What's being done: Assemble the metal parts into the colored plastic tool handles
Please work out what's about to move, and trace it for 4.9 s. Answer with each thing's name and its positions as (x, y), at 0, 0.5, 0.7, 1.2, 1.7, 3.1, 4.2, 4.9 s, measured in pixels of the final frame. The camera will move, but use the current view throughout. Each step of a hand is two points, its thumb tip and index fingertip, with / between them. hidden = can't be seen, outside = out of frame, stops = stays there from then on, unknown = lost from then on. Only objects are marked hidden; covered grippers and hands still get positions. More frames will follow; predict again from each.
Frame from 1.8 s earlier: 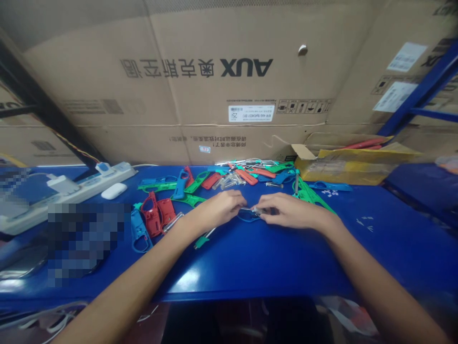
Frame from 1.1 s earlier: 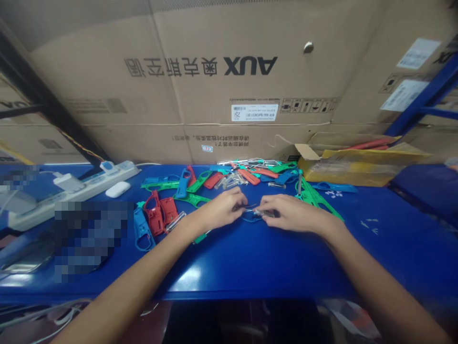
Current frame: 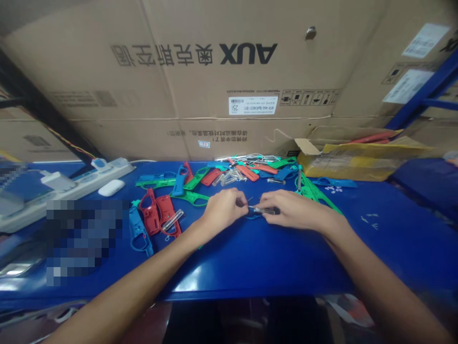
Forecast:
short silver metal cylinder part: (266, 210) (267, 208) (267, 209) (268, 208) (268, 209) (268, 211) (265, 212) (259, 217)
left hand: (243, 208)/(246, 208) (243, 206)/(248, 208) (242, 208)/(244, 210) (249, 209)/(246, 207) (250, 208)/(246, 209) (233, 212)/(233, 210) (233, 211)/(236, 215) (234, 212)/(238, 216)

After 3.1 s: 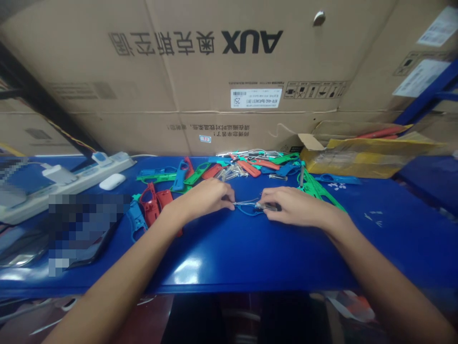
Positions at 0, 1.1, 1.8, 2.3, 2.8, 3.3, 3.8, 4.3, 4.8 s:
long metal rod with green tip: (239, 204) (241, 205) (240, 206) (238, 205) (237, 204) (235, 202) (235, 202) (192, 210) (189, 212)
short silver metal cylinder part: (269, 206) (266, 207) (259, 212) (257, 210) (259, 210) (271, 190) (260, 192) (269, 189) (267, 198)
left hand: (233, 207)/(233, 205) (233, 206)/(236, 210) (235, 207)/(238, 211) (233, 208)/(234, 209) (231, 208)/(231, 207) (228, 208)/(230, 204) (241, 191)/(234, 193) (249, 201)/(244, 199) (251, 200)/(251, 198)
right hand: (267, 211)/(262, 214) (264, 209)/(258, 211) (258, 215)/(249, 213) (259, 213)/(246, 209) (260, 213)/(247, 209) (265, 192)/(254, 193) (256, 193)/(252, 195) (260, 195)/(252, 191) (260, 205)/(253, 201)

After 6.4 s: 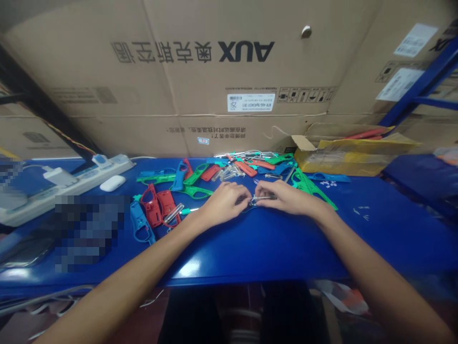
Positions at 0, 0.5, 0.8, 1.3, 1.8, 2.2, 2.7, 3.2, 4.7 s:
long metal rod with green tip: (192, 210) (189, 212) (189, 212) (216, 206) stops
short silver metal cylinder part: (264, 198) (263, 196) (266, 194) (265, 213) (265, 215) (268, 210) (271, 215) stops
small teal plastic trigger: hidden hidden hidden hidden hidden hidden (240, 186) (243, 200) (244, 203)
left hand: (249, 199)/(250, 203) (249, 198)/(249, 200) (248, 197)/(247, 200) (224, 178)/(222, 174) (220, 173)/(223, 171) (221, 173)/(219, 173) (240, 189)/(235, 190) (239, 198)/(240, 201) (239, 200)/(238, 202)
right hand: (255, 203)/(259, 201) (256, 201)/(258, 199) (259, 198)/(260, 195) (260, 224)/(259, 220) (259, 223)/(258, 220) (263, 219)/(263, 215) (257, 209)/(254, 198) (257, 206)/(254, 198) (259, 215)/(251, 211)

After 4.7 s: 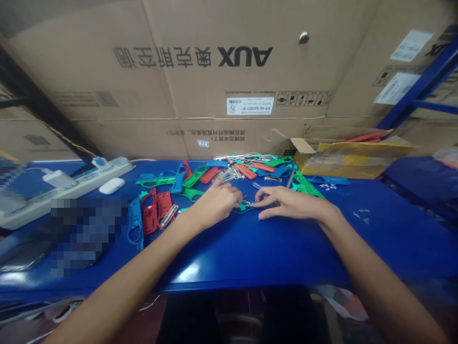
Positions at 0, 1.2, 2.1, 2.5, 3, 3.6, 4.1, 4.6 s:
long metal rod with green tip: (186, 209) (186, 209) (186, 209) (186, 209) (186, 209) (232, 202) stops
left hand: (238, 202)/(237, 205) (235, 199)/(240, 204) (235, 195)/(241, 200) (234, 200)/(240, 203) (226, 193)/(228, 196) (229, 202)/(230, 204) (223, 200)/(225, 204) (226, 203)/(227, 203)
right hand: (258, 218)/(250, 214) (261, 221)/(249, 211) (261, 221)/(251, 213) (261, 221)/(250, 212) (260, 217)/(251, 207) (264, 224)/(265, 219) stops

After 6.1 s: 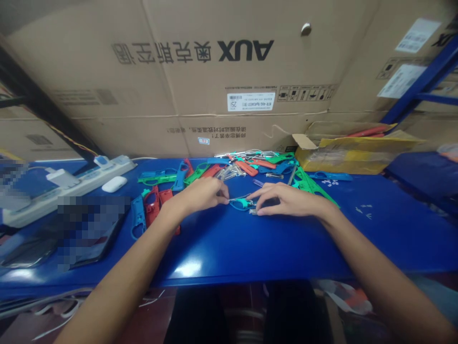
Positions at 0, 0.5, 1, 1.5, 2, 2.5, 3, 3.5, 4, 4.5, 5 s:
long metal rod with green tip: (232, 200) (232, 200) (233, 201) (227, 204) (182, 214) hidden hidden hidden hidden hidden (203, 212)
short silver metal cylinder part: (256, 211) (254, 212) (254, 213) (255, 203) (256, 209) (258, 197) (257, 196) (258, 196) (259, 198) (258, 199) (259, 202)
left hand: (225, 201)/(227, 201) (225, 201)/(228, 202) (225, 202)/(228, 203) (224, 210)/(220, 208) (243, 195)/(238, 197) (239, 199)/(240, 201) (242, 199)/(244, 201) (244, 199)/(244, 203) (243, 200)/(244, 204) (244, 201)/(244, 205) (235, 214)/(238, 205)
right hand: (259, 216)/(255, 216) (257, 218)/(254, 218) (257, 216)/(256, 218) (257, 207)/(257, 208) (256, 213)/(257, 213) (253, 204)/(250, 203) (252, 201)/(246, 198) (254, 201)/(248, 198) (254, 203)/(246, 200) (253, 203)/(245, 201) (253, 206)/(248, 205)

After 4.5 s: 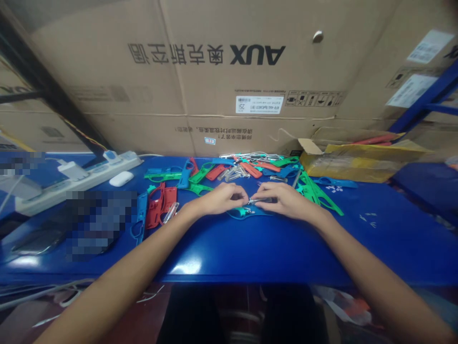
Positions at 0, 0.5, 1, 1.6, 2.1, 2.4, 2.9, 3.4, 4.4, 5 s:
blue plastic handle shell: (248, 212) (250, 212) (250, 213) (250, 213) (250, 213) (250, 212) (249, 211) (252, 206) (253, 204) (262, 207)
long metal rod with green tip: hidden (208, 211) hidden hidden hidden hidden hidden hidden (232, 199) (238, 202)
short silver metal cylinder part: (262, 201) (263, 204) (264, 204) (264, 203) (264, 206) (264, 206) (258, 205) (261, 201) (265, 200) (272, 204)
small teal plastic trigger: (242, 211) (242, 211) (243, 209) (243, 209) (243, 209) (243, 210) (242, 207) (245, 203) (245, 201) (252, 204)
left hand: (248, 202)/(248, 206) (239, 214)/(242, 206) (237, 219)/(242, 207) (238, 219)/(241, 209) (238, 219)/(241, 210) (238, 219)/(241, 210) (238, 216)/(241, 208) (241, 210)/(244, 200) (230, 201)/(228, 203) (232, 205)/(234, 204)
right hand: (257, 205)/(249, 202) (257, 208)/(252, 206) (259, 209)/(254, 209) (260, 207)/(256, 206) (260, 209)/(256, 210) (259, 210)/(254, 210) (258, 208)/(255, 208) (263, 201)/(265, 205) (267, 199)/(269, 202) (287, 177)/(275, 169)

